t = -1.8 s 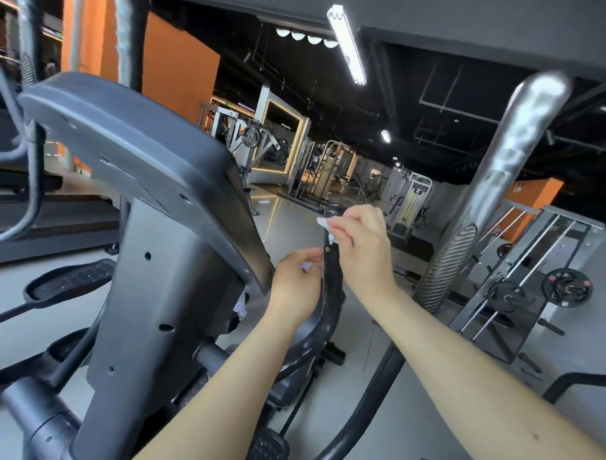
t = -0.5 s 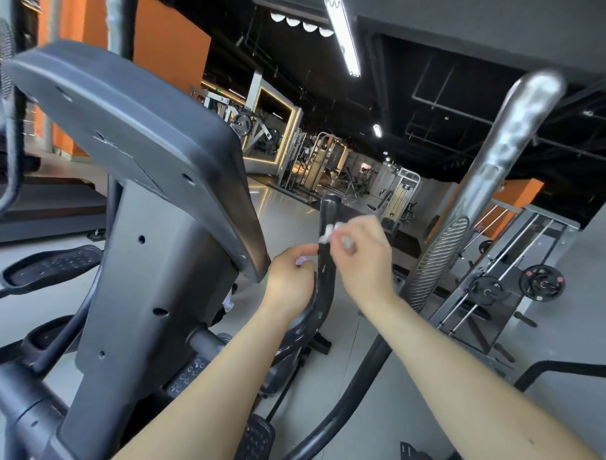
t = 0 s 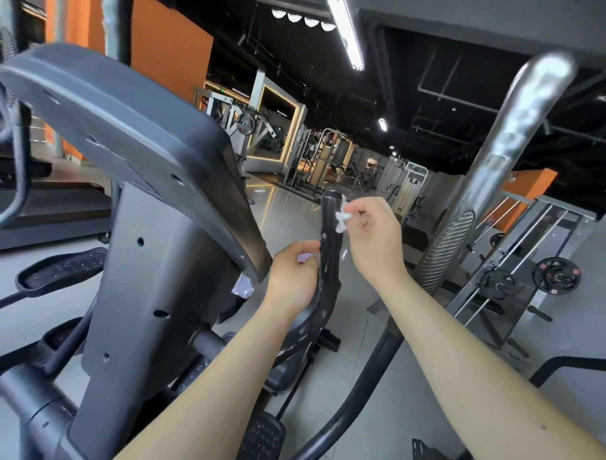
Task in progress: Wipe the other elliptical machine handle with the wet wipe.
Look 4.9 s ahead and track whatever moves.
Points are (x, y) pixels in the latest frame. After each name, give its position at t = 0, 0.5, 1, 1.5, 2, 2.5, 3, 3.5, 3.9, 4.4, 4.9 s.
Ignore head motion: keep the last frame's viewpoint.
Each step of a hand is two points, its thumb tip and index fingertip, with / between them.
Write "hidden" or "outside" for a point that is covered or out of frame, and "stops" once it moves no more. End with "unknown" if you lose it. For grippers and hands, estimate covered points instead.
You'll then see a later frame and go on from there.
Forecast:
small white wet wipe: (342, 219) (339, 214) (337, 208) (328, 210) (320, 205) (310, 209) (319, 218) (329, 226) (337, 233) (328, 246) (333, 218)
left hand: (304, 259)/(323, 245) (308, 259)/(324, 247) (309, 252)/(323, 242) (306, 259)/(329, 254) (305, 262)/(321, 246) (305, 270)/(322, 260) (296, 283)/(311, 280) (298, 295)/(307, 288) (315, 262)/(322, 255) (307, 267)/(320, 252) (306, 264)/(321, 253)
right hand: (352, 218)/(341, 212) (345, 211)/(343, 210) (344, 214)/(340, 211) (340, 209)/(333, 208) (331, 204)/(323, 200) (323, 204)/(316, 208) (315, 261)/(315, 268) (329, 300)/(318, 310) (348, 237)/(346, 228) (337, 249)/(334, 246) (339, 219)/(336, 217)

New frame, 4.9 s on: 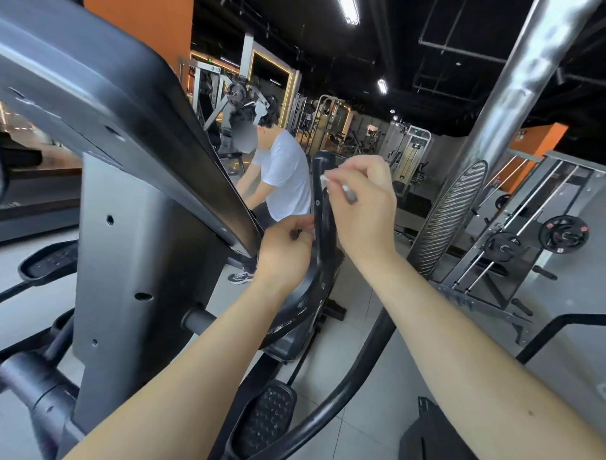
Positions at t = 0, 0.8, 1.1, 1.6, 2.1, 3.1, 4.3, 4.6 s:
small white wet wipe: (326, 181) (333, 261) (327, 279) (326, 246) (335, 248) (326, 263) (325, 280) (322, 280)
left hand: (300, 234)/(317, 222) (329, 262)/(334, 257) (321, 275)/(327, 274) (306, 289)/(308, 301) (301, 288)/(303, 297) (300, 296)/(310, 302) (294, 291)/(290, 305) (295, 291)/(295, 307)
right hand: (333, 183)/(329, 180) (337, 258)/(335, 254) (329, 276)/(326, 269) (331, 251)/(329, 247) (338, 251)/(337, 251) (332, 267)/(328, 262) (327, 286)/(323, 283) (326, 288)/(324, 281)

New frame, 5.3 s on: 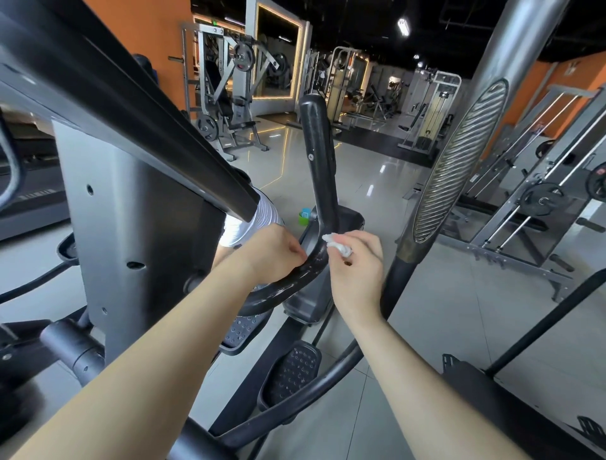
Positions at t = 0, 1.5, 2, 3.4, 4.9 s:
small white wet wipe: (335, 245) (323, 251) (323, 244) (313, 268) (313, 186)
left hand: (295, 256)/(292, 272) (288, 254)/(277, 264) (291, 248)/(279, 260) (289, 257)/(274, 270) (303, 191)/(315, 200)
right hand: (336, 250)/(331, 238) (321, 257)/(320, 249) (333, 245)/(327, 247) (316, 279)/(313, 276) (346, 222)/(333, 208)

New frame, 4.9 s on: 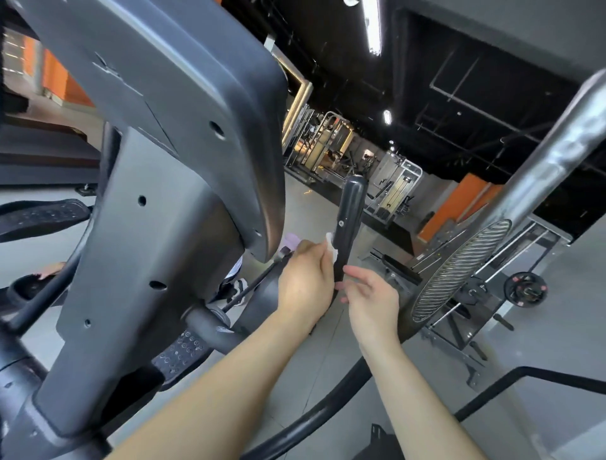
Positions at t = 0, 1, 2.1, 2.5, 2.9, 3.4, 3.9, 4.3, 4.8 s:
small white wet wipe: (331, 247) (345, 198) (314, 307) (312, 319) (320, 312) (301, 312) (317, 310) (321, 317) (323, 307)
left hand: (323, 248)/(329, 258) (331, 206)/(333, 225) (308, 302)/(295, 308) (300, 308)/(288, 317) (316, 313)/(319, 315) (283, 306)/(264, 313) (278, 312)/(266, 321) (276, 313)/(270, 322) (275, 315)/(277, 324)
right hand: (352, 285)/(344, 270) (350, 282)/(338, 273) (348, 298)/(338, 288) (323, 320)/(318, 316) (322, 315)/(321, 309) (303, 318)/(298, 325) (321, 321)/(320, 319) (330, 311)/(332, 311) (328, 315)/(328, 311)

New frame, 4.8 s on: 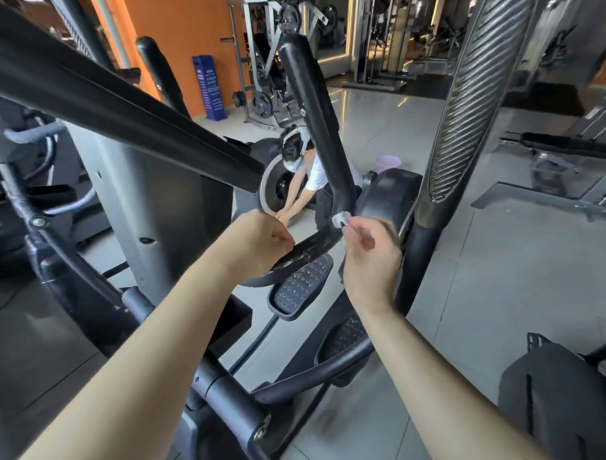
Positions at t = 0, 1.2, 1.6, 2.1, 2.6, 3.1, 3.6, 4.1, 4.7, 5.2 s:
small white wet wipe: (341, 220) (277, 301) (339, 232) (316, 240) (299, 251) (275, 264) (293, 261) (257, 273) (335, 238) (331, 234)
left hand: (282, 242)/(288, 250) (277, 299)/(274, 303) (252, 253)/(260, 259) (251, 261)/(253, 271) (251, 263)/(248, 272) (248, 263)/(248, 271) (222, 257)/(239, 264) (221, 263)/(234, 256) (248, 260)/(256, 267) (251, 261)/(259, 265)
right hand: (349, 227)/(347, 223) (281, 300)/(281, 280) (346, 236)/(339, 224) (317, 243)/(314, 235) (302, 256)/(295, 252) (280, 265)/(272, 268) (298, 260)/(294, 254) (267, 276)/(262, 270) (341, 237)/(336, 230) (334, 241)/(331, 231)

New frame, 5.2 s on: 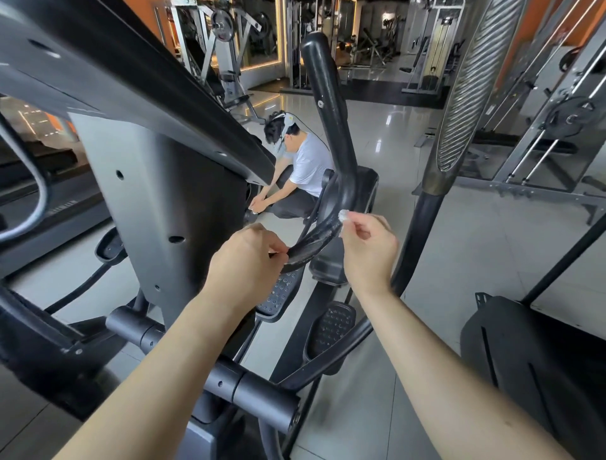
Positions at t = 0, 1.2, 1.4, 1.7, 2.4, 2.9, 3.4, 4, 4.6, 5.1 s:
small white wet wipe: (344, 216) (320, 255) (328, 231) (330, 226) (318, 222) (277, 249) (270, 260) (244, 256) (231, 249) (288, 255)
left hand: (278, 250)/(285, 253) (266, 254)/(275, 253) (263, 258)/(273, 256) (262, 259)/(270, 255) (261, 261)/(269, 257) (240, 280)/(246, 262) (238, 275)/(241, 256) (229, 275)/(228, 253) (226, 281)/(225, 257) (228, 278)/(235, 259)
right hand: (348, 222)/(343, 213) (318, 257)/(320, 255) (331, 235)/(328, 226) (338, 224)/(328, 217) (330, 220)/(317, 217) (285, 247)/(277, 248) (272, 254)/(268, 260) (246, 248)/(236, 256) (232, 246)/(231, 247) (296, 255)/(290, 255)

